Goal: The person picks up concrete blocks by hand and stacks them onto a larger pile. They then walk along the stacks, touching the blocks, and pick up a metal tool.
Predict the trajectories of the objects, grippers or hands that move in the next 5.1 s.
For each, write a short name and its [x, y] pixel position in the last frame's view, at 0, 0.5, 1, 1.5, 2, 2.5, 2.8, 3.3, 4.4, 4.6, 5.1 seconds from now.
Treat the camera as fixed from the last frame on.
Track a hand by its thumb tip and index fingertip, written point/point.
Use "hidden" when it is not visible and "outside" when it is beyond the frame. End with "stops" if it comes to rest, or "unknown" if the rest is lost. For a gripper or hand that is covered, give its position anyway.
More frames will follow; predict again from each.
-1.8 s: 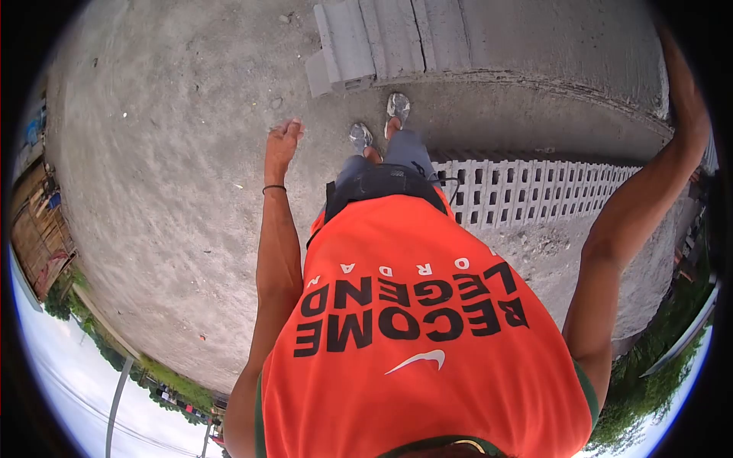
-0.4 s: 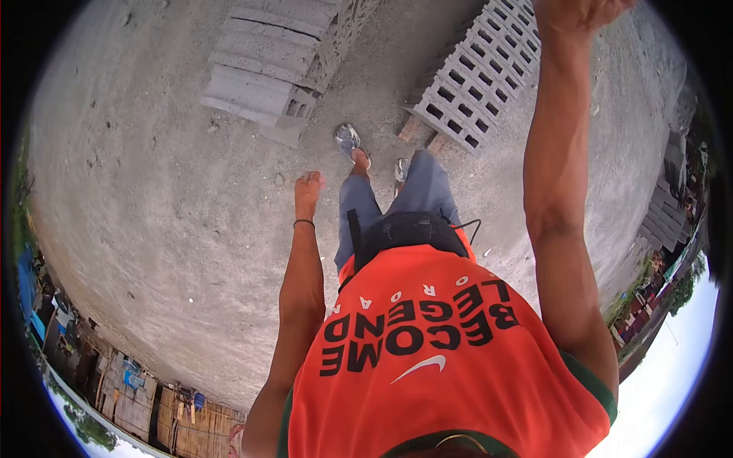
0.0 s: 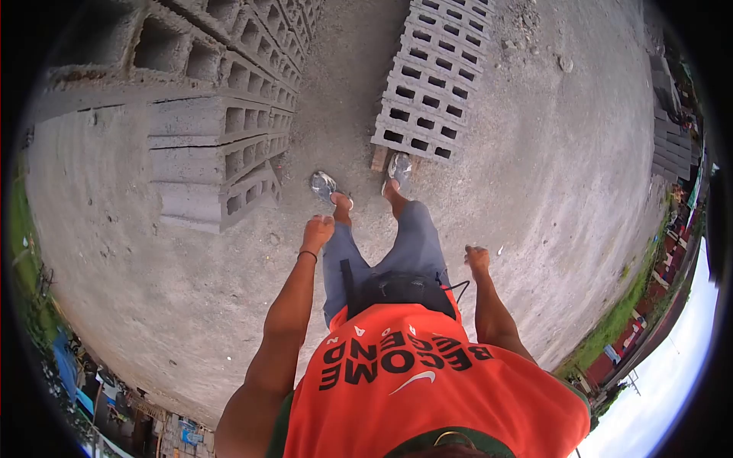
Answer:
gray three-hole concrete block: [417, 144] [417, 144] [413, 149] [394, 152] [342, 148] [341, 148] [322, 148] [304, 151] stops
left hand: [330, 217]/[326, 218] [437, 159]/[427, 150] [440, 149]/[427, 148] [386, 145]/[375, 148] [321, 132]/[323, 133] [317, 142]/[312, 147] [295, 143]/[295, 147] [278, 144]/[278, 152] [320, 165]/[315, 168] [386, 154]/[383, 155] [449, 132]/[444, 132]
right hand: [464, 243]/[465, 247] [449, 166]/[458, 169] [445, 156]/[450, 162] [445, 152]/[435, 157] [366, 136]/[377, 146] [362, 139]/[369, 145] [340, 134]/[349, 140] [321, 133]/[333, 139] [430, 146]/[434, 154] [453, 137]/[464, 144] [446, 140]/[451, 145]

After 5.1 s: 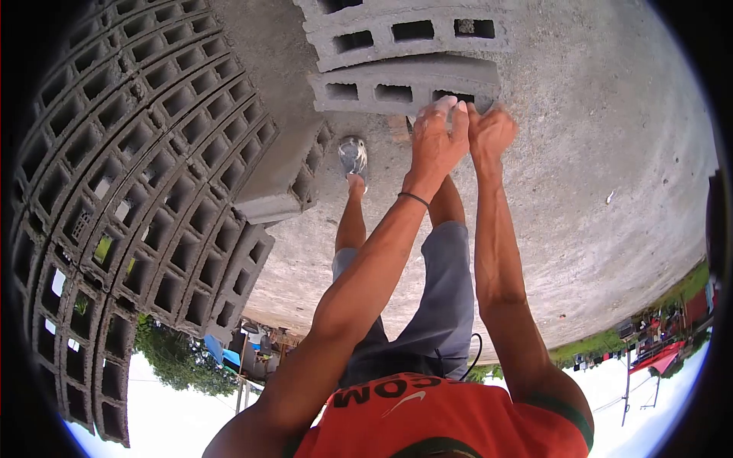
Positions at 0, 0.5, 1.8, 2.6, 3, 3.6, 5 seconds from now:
gray three-hole concrete block: [407, 88] [339, 102] [260, 161] stops
gray three-hole concrete block: [411, 32] [411, 32] [411, 32] [411, 32] [416, 37] [417, 44] [399, 44]
gray three-hole concrete block: [401, 3] [401, 3] [401, 3] [401, 3] [401, 3] outside [378, 8]
left hand: [458, 111]/[450, 105] [308, 130]/[321, 131] [216, 180]/[223, 181] [225, 202]/[219, 198] [316, 176]/[312, 166] [440, 72]/[429, 59] [304, 146]/[306, 135]
right hand: [469, 106]/[487, 108] [353, 149]/[380, 125] [249, 162]/[280, 141] [388, 104]/[406, 105] [485, 33]/[513, 34] [485, 39]/[501, 51] [483, 70]/[500, 80]

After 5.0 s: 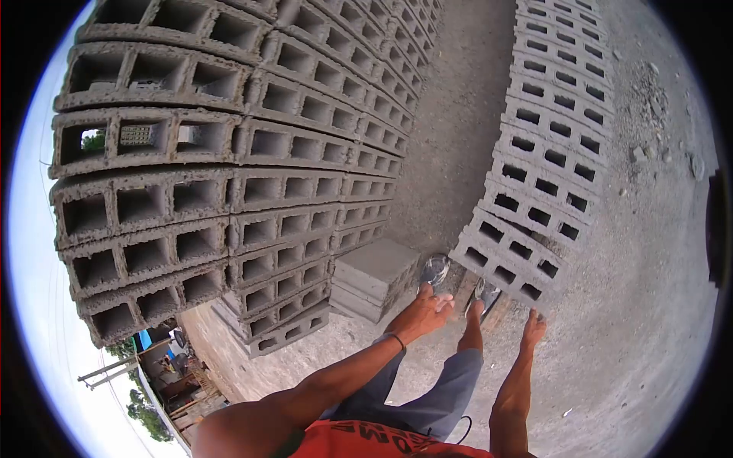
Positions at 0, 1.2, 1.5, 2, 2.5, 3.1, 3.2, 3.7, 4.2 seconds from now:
left hand: [448, 307]/[449, 301] [367, 347]/[370, 345] [296, 352]/[307, 346] [121, 361]/[124, 342] [137, 325]/[148, 310] [309, 327]/[322, 316] [313, 306]/[325, 297] [338, 135]/[343, 143] outside/[363, 15]
right hand: [531, 309]/[535, 316] [532, 363]/[533, 354] [528, 369]/[529, 358] [441, 359]/[450, 343] [240, 342]/[261, 318] [524, 417]/[521, 414] [524, 411]/[521, 407] [534, 296]/[531, 296] [527, 146]/[519, 149]

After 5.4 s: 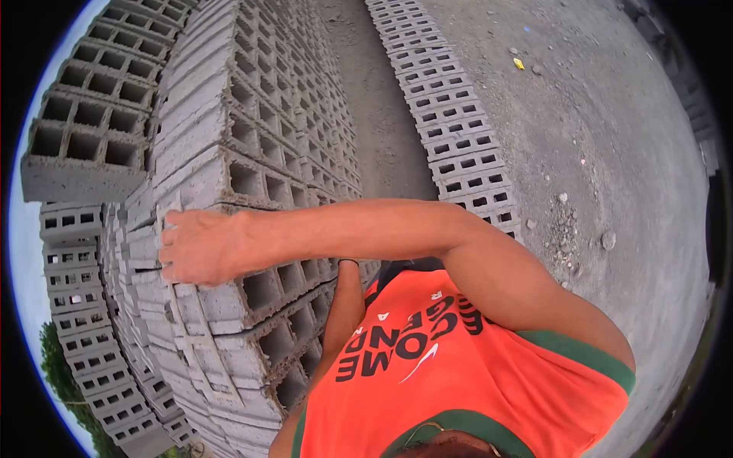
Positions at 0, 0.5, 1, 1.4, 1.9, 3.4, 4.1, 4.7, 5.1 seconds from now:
long thin metal frame tool: [192, 307] [186, 262] [416, 211] [515, 336] hidden [480, 359] [443, 390] [414, 411] [457, 418]
left hand: [367, 225]/[369, 229] [354, 218]/[355, 224] [398, 242]/[393, 245] [435, 297]/[428, 295] [426, 317]/[423, 319] [401, 417]/[404, 416] [459, 448]/[463, 445] outside/[457, 457] outside
right hand: [203, 274]/[191, 274] [199, 259]/[193, 257] [431, 222]/[425, 204] [512, 344]/[509, 350] [468, 408]/[462, 415] [487, 360]/[495, 366] [459, 390]/[468, 391] [424, 409]/[431, 411] [464, 419]/[471, 421]

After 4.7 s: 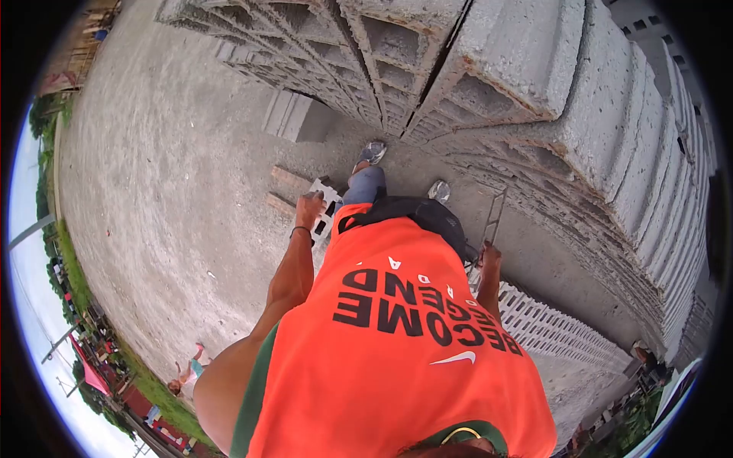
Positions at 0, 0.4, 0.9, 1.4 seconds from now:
long thin metal frame tool: [491, 229] [432, 255] [429, 243] [378, 269]
left hand: [319, 195]/[323, 199] [144, 57]/[151, 53] outside outside
right hand: [485, 241]/[483, 251] [422, 262]/[418, 270] [425, 248]/[419, 255] [380, 266]/[369, 270]

